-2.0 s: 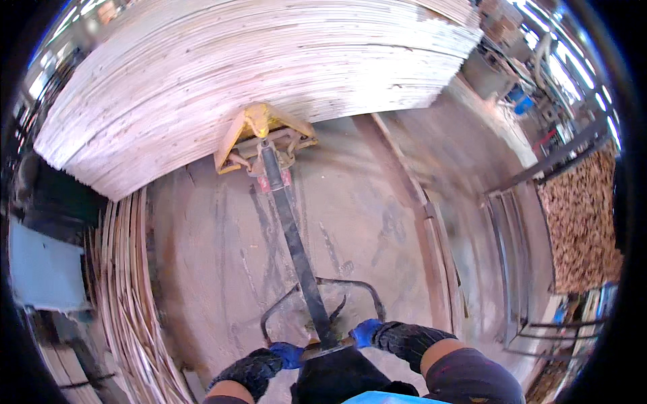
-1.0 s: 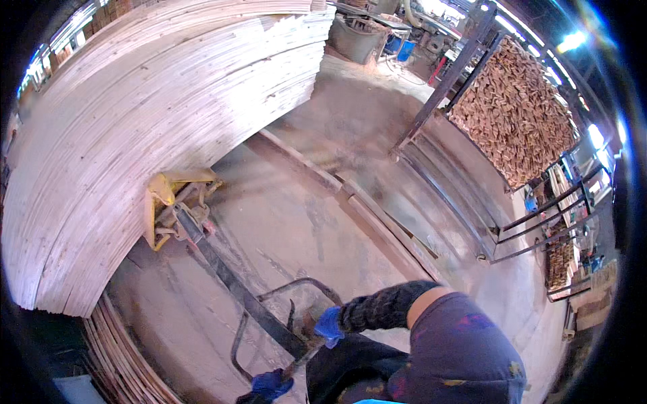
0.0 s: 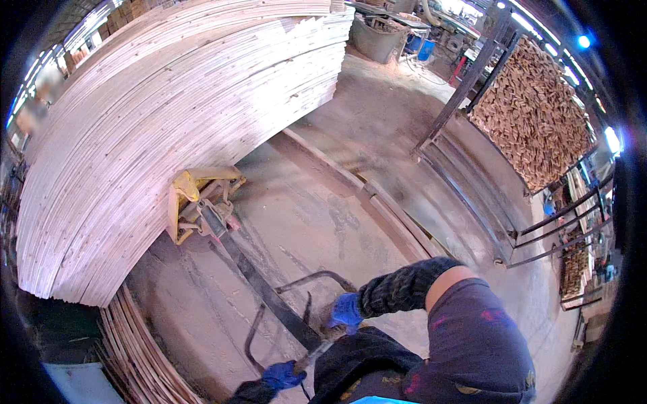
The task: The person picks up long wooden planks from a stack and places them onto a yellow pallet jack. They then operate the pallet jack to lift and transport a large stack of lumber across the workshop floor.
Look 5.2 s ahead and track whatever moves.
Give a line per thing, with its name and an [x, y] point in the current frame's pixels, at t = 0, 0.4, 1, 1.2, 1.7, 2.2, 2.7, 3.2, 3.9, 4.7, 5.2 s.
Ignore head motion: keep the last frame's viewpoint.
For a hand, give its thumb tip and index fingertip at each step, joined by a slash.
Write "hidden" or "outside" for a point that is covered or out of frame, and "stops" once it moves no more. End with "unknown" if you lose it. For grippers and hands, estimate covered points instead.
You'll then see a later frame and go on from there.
left hand: [305, 374]/[295, 368] [322, 366]/[314, 362] [315, 369]/[310, 365] [323, 367]/[318, 364] [302, 370]/[297, 367] [322, 367]/[312, 365] [313, 369]/[306, 365] [324, 364]/[317, 361] [328, 368]/[322, 364] [326, 370]/[319, 366] [311, 369]/[303, 365]
right hand: [349, 334]/[340, 325] [352, 332]/[350, 330] [354, 332]/[351, 329] [355, 335]/[353, 332] [343, 331]/[342, 325] [352, 335]/[351, 331] [351, 331]/[347, 325] [351, 336]/[355, 329] [359, 337]/[356, 330] [356, 337]/[356, 331] [351, 332]/[350, 327]

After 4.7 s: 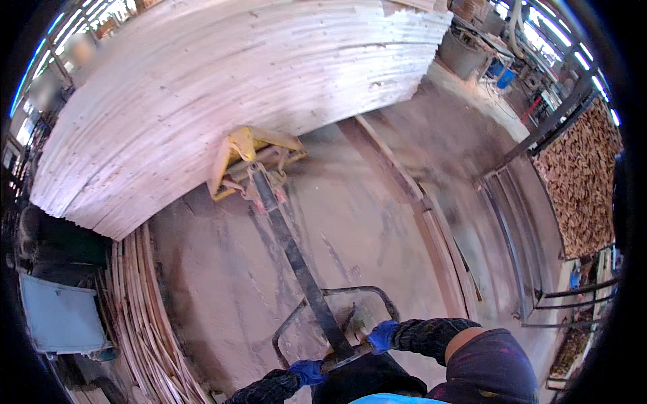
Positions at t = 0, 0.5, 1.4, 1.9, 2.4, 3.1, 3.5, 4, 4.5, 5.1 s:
yellow pallet jack with black handle: [268, 198] [268, 194] [270, 197] [272, 202] [267, 198] [271, 203] [274, 208] [275, 199] [270, 208] [279, 207]
left hand: [329, 375]/[322, 368] [316, 372]/[307, 364] [322, 369]/[315, 364] [338, 371]/[332, 371] [335, 383]/[328, 378] [336, 381]/[326, 374] [338, 383]/[332, 376] [339, 387]/[331, 381] [337, 379]/[329, 375] [336, 382]/[326, 376]
right hand: [374, 352]/[374, 345] [372, 346]/[372, 340] [375, 346]/[374, 339] [381, 355]/[382, 346] [388, 355]/[390, 343] [386, 355]/[388, 344] [380, 358]/[386, 353] [388, 359]/[388, 352] [378, 356]/[379, 350] [381, 357]/[380, 348]

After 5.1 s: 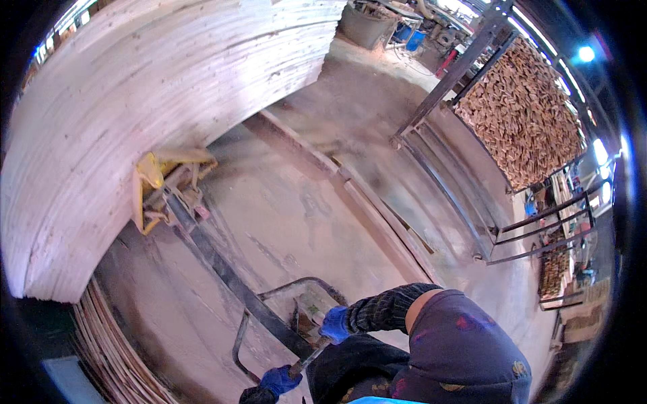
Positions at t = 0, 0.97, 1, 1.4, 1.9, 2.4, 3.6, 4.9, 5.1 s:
yellow pallet jack with black handle: [186, 220] [182, 223] [185, 220] [175, 222] [186, 219] [172, 224] [183, 220] stops
left hand: [302, 375]/[292, 372] [310, 372]/[304, 369] [311, 370]/[306, 367] [294, 367]/[285, 360] [311, 365]/[304, 361] [299, 369]/[291, 362] [308, 368]/[300, 364] [297, 371]/[288, 369] [292, 379]/[282, 376]
right hand: [333, 339]/[329, 331] [340, 341]/[334, 329] [340, 340]/[335, 329] [331, 331]/[328, 320] [335, 333]/[333, 326] [329, 329]/[328, 316] [337, 336]/[340, 326] [331, 337]/[324, 324] [332, 341]/[328, 326]

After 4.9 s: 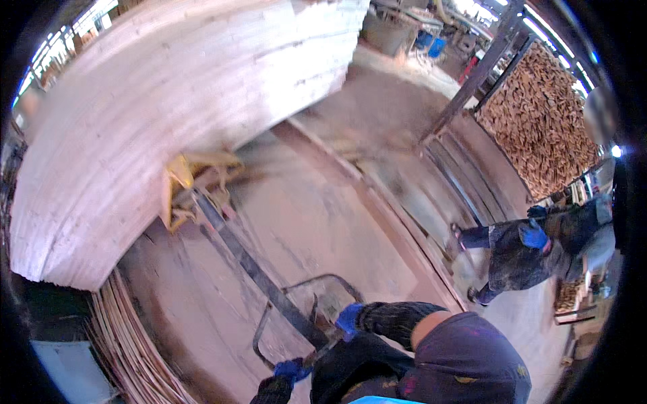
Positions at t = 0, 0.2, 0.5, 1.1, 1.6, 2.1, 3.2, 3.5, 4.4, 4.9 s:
left hand: [311, 367]/[303, 365] [305, 373]/[296, 370] [316, 370]/[306, 370] [309, 369]/[299, 369] [322, 365]/[312, 366] [318, 372]/[309, 368] [323, 367]/[318, 365] [324, 363]/[318, 361] [323, 363]/[315, 363] [318, 370]/[308, 368]
right hand: [346, 336]/[341, 324] [347, 338]/[345, 324] [350, 341]/[348, 329] [346, 337]/[346, 326] [351, 340]/[352, 331] [351, 335]/[352, 324] [354, 335]/[356, 321] [354, 336]/[355, 324] [350, 337]/[350, 327] [349, 337]/[347, 326]

